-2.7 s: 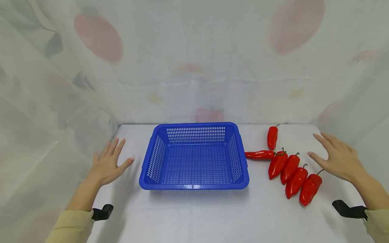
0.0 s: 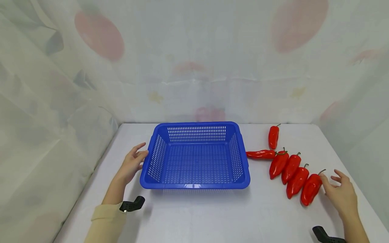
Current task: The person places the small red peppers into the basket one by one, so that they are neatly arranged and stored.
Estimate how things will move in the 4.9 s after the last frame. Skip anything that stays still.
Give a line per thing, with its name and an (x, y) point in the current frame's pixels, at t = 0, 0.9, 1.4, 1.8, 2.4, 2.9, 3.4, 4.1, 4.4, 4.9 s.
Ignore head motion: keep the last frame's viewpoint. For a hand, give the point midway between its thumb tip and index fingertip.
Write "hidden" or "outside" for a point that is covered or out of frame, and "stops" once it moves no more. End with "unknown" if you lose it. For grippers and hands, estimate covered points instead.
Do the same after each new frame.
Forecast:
red pepper: (311, 189) (311, 189) (311, 189) (312, 189) (314, 187) (315, 183) (309, 176) (293, 166) (288, 161) (278, 154)
right hand: (329, 173) (317, 178) (314, 179) (316, 178) (317, 176) (317, 171) (308, 164) (290, 154) (285, 148) (274, 140)

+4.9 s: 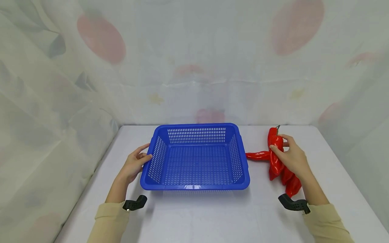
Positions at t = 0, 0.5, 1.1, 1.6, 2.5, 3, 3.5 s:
red pepper: (277, 155) (263, 149) (245, 147) (232, 146) (212, 149) (200, 151) (189, 156)
right hand: (273, 142) (260, 136) (242, 134) (228, 135) (206, 138) (194, 140) (183, 145)

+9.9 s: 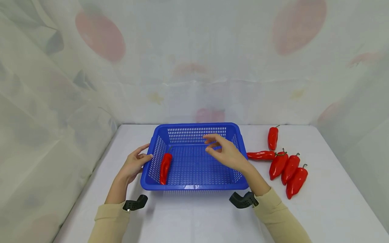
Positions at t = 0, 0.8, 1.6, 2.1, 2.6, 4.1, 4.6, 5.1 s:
right hand: (201, 144) (243, 150) (287, 154) (304, 162) (303, 169) (301, 174) (305, 173) (304, 168)

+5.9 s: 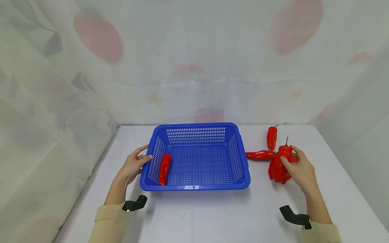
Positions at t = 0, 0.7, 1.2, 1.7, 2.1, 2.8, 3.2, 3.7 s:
red pepper: (283, 163) (264, 150) (245, 144) (230, 144) (221, 145) (206, 148) (199, 150) hidden
right hand: (285, 151) (265, 138) (243, 131) (228, 132) (218, 133) (203, 137) (195, 139) unknown

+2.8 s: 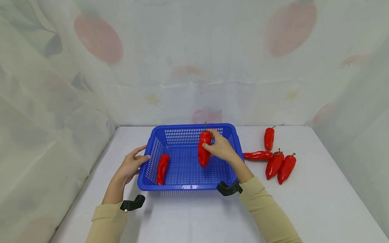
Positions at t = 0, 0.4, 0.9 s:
right hand: (200, 138) (193, 140) unknown

